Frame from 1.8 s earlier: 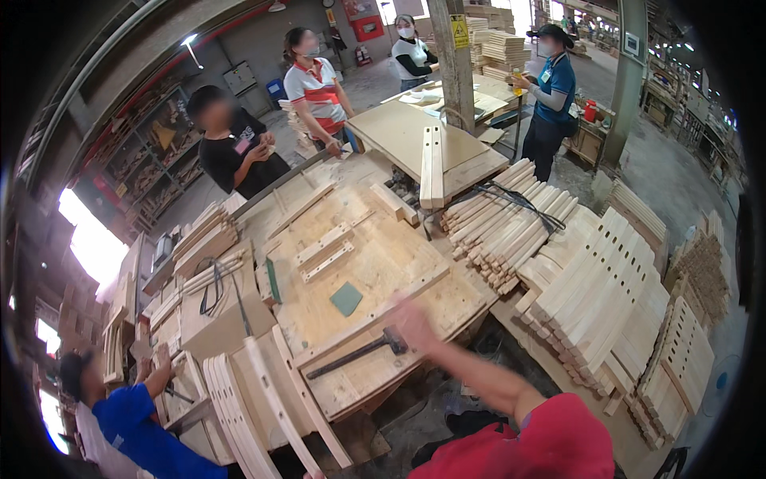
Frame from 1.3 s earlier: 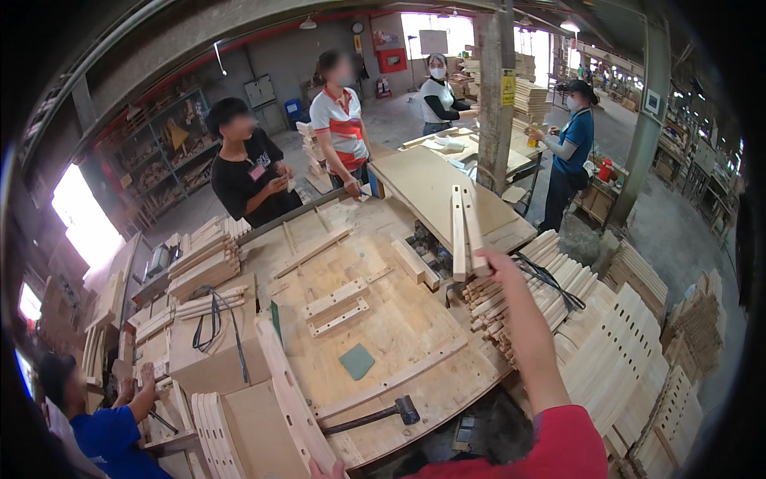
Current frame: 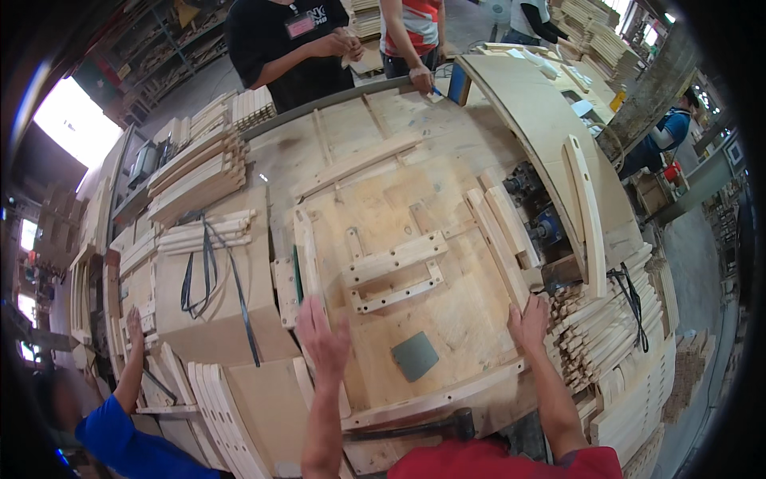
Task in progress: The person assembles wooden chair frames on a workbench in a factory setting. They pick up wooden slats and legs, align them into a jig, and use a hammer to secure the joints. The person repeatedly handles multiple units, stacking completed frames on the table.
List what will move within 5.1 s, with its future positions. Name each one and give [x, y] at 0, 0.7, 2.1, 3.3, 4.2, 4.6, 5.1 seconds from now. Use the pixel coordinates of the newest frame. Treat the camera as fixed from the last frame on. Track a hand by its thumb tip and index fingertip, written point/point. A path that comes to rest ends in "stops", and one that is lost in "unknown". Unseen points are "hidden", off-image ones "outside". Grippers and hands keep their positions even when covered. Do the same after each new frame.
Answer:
long curved wooden chair leg: [315, 299] [312, 319] [307, 308] [311, 336] stops
short slotted wooden chair leg: [500, 249] [497, 246] [488, 240] [491, 251] [504, 272] stops
wide flat wooden slat: [360, 166] [368, 158] [382, 235] [397, 230] [389, 235] stops
thin rounded wooden rail: hidden hidden hidden hidden [581, 275] [538, 335] [555, 312]
left hand: [343, 314]/[312, 296] [349, 187]/[338, 161] [331, 363]/[312, 345] [361, 242]/[356, 236] [405, 339]/[388, 317] [385, 391]/[377, 374] [373, 397]/[365, 386]
right hand: [515, 308]/[530, 295] [498, 300]/[529, 272] [403, 249]/[381, 225] [498, 299]/[513, 281] [577, 286]/[577, 290] [525, 381]/[524, 360] [562, 353]/[556, 342]

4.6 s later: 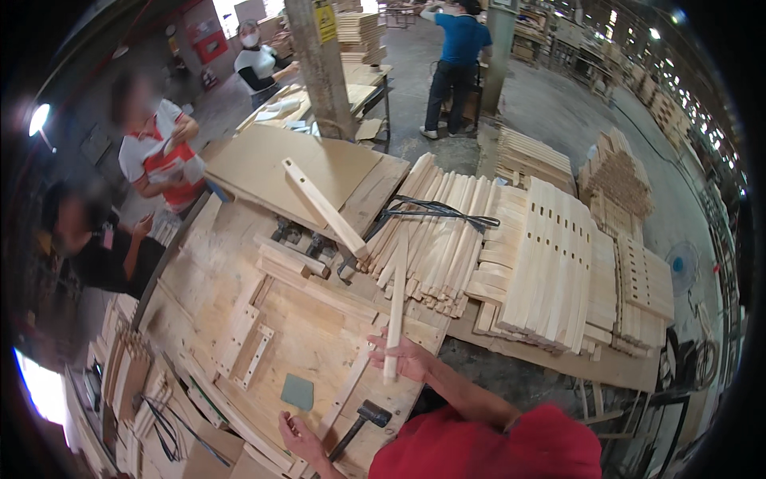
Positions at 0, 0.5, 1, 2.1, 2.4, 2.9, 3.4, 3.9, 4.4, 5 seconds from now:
long curved wooden chair leg: [233, 425] [233, 425] [231, 404] [220, 401] stops
short slotted wooden chair leg: [314, 291] [314, 291] [314, 291] [295, 282] [302, 281] [303, 283] [303, 279] [299, 281] [289, 289] [294, 288]
thin rounded wooden rail: [397, 302] [360, 286] [271, 338] [262, 347] stops
left hand: [296, 421]/[284, 413] [289, 430]/[281, 426] [283, 436]/[261, 436] [265, 348]/[251, 341] [275, 303]/[261, 292] [272, 294]/[257, 286] [246, 316]/[232, 310] [250, 320]/[235, 312] [248, 321]/[232, 315] [268, 327]/[234, 314]
right hand: [384, 348]/[379, 333] [364, 311]/[359, 306] [261, 352]/[265, 347] [321, 298]/[324, 268] [334, 299]/[330, 273] [337, 301]/[336, 278] [335, 299]/[336, 273] [335, 298]/[337, 275] [325, 310]/[328, 289] [335, 306]/[343, 289]

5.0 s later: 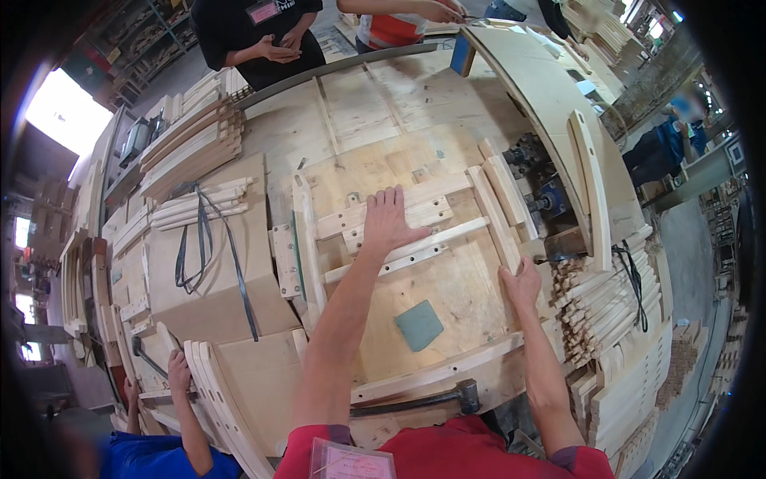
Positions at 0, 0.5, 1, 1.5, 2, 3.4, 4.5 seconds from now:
long curved wooden chair leg: [312, 269] [312, 269] [312, 269] [312, 269] [314, 276] [309, 299] [309, 299]
short slotted wooden chair leg: [497, 224] [492, 223] [492, 225] [485, 228] [485, 228] [485, 228] [515, 255]
wide flat wooden slat: [393, 202] [388, 204] [388, 202] [395, 202] [384, 208] [371, 213] [398, 201]
black mallet: [425, 402] [425, 402] [425, 402] [425, 402] [425, 402] [276, 258] [411, 394]
left hand: [428, 231]/[396, 185] [427, 230]/[392, 185] [415, 207]/[392, 192] [389, 299]/[356, 281] [339, 349]/[317, 341] [280, 257]/[274, 263] [410, 396]/[406, 404]
right hand: [503, 267]/[520, 258] [495, 271]/[514, 271] [492, 274]/[511, 273] [400, 208]/[414, 169] [367, 228]/[380, 197] [370, 261]/[356, 224] [494, 285]/[496, 275]

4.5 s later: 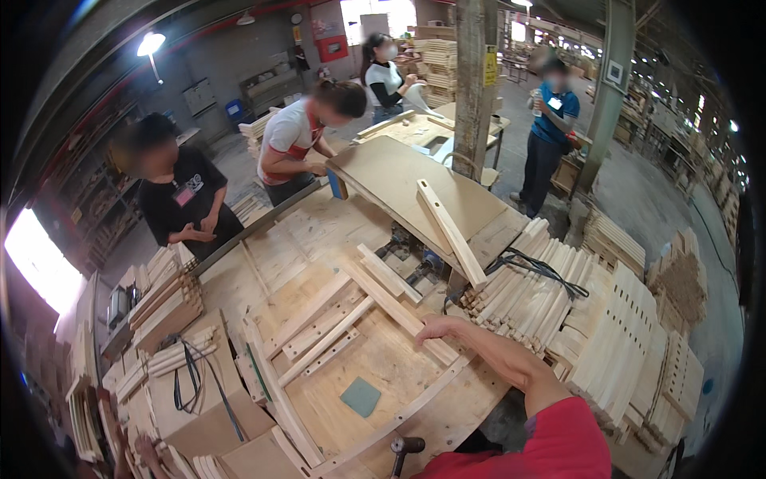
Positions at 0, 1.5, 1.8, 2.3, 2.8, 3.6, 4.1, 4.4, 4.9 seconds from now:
long curved wooden chair leg: [276, 395] [334, 166] stops
short slotted wooden chair leg: [401, 314] [443, 165] [445, 170] [446, 174] [443, 185] stops
wide flat wooden slat: [310, 311] [401, 140] [400, 144] [400, 144] [393, 151] stops
thin rounded wooden rail: [327, 340] [394, 151] [395, 154] [395, 158] [389, 164] stops
black mallet: [400, 460] [420, 444] [416, 443] [416, 448] stops
short slotted wooden chair leg: [452, 232] [452, 232] [452, 232] [444, 230] [384, 331] [412, 295] [412, 295] [393, 298] [407, 302]
long curved wooden chair leg: [292, 455] [292, 455] [292, 455] [292, 455] [292, 455] [307, 472] [299, 473] [284, 398] [279, 392]
left hand: [389, 457]/[391, 466] [384, 423]/[373, 424] [405, 421]/[385, 417] [466, 271]/[449, 262] [400, 358]/[398, 356] outside outside [287, 400]/[263, 385] [295, 415]/[273, 405]
right hand: [415, 344]/[418, 338] [435, 164]/[433, 170] [439, 171]/[436, 178] [436, 180]/[436, 185] [418, 270]/[421, 254] [477, 351]/[479, 337] [446, 317]/[445, 295] [418, 333]/[426, 324] [482, 294]/[478, 288]

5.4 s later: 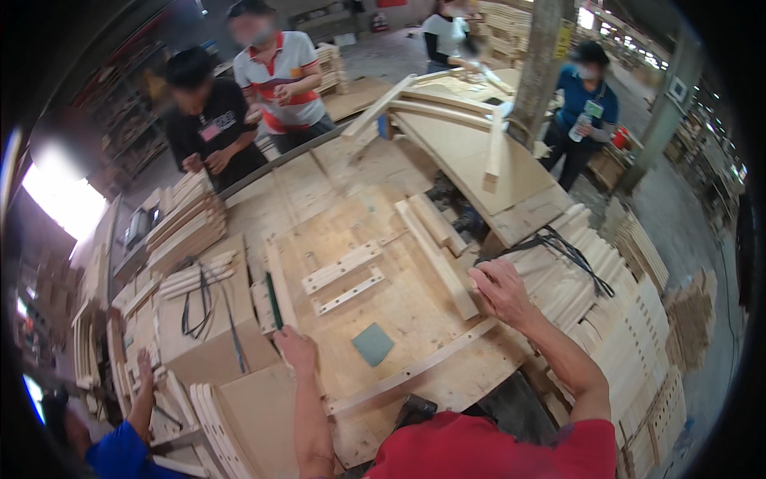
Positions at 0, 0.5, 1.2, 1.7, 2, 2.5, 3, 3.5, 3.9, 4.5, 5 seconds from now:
thin rounded wooden rail: [488, 273] [446, 325] [341, 292] [351, 282] [327, 260] [372, 254] [354, 281] [355, 281] [358, 284] [350, 282] [360, 284]
left hand: [303, 334]/[289, 329] [305, 344]/[296, 341] [305, 351]/[290, 344] [332, 302]/[327, 285] [325, 303]/[309, 284] [332, 294]/[334, 285] [282, 320]/[275, 310] [310, 359]/[291, 339] [317, 363]/[297, 346] [315, 370]/[298, 352] [317, 368]/[301, 352]
right hand: [478, 289]/[471, 273] [463, 311]/[447, 280] [337, 305]/[336, 287] [347, 298]/[347, 287] [343, 267]/[350, 257] [355, 260]/[361, 265] [350, 296]/[339, 285] [324, 308]/[324, 304] [324, 313]/[323, 306] [323, 315]/[316, 310] [323, 321]/[320, 312]

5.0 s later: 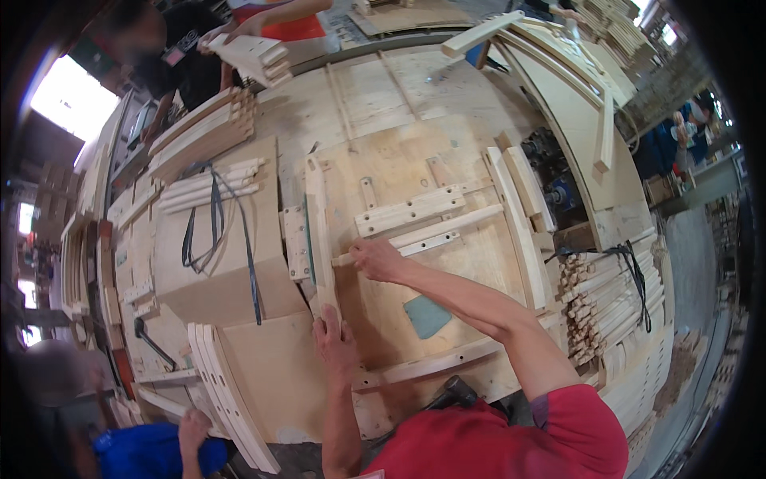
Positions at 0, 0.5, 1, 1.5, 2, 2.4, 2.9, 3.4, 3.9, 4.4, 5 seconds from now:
left hand: [346, 326]/[329, 306] [340, 327]/[322, 307] [362, 288]/[345, 266] [426, 247]/[418, 224] [380, 282]/[365, 264] [346, 321]/[315, 301] [347, 313]/[316, 298] [349, 314]/[320, 295] [343, 316]/[316, 297] stops
right hand: [360, 268]/[358, 257] [355, 266]/[354, 261] [425, 246]/[435, 225] [522, 254]/[534, 239] [444, 267]/[446, 243] [398, 260]/[390, 239] [395, 258]/[390, 233] [394, 255]/[389, 232] [389, 257]/[385, 233] stops

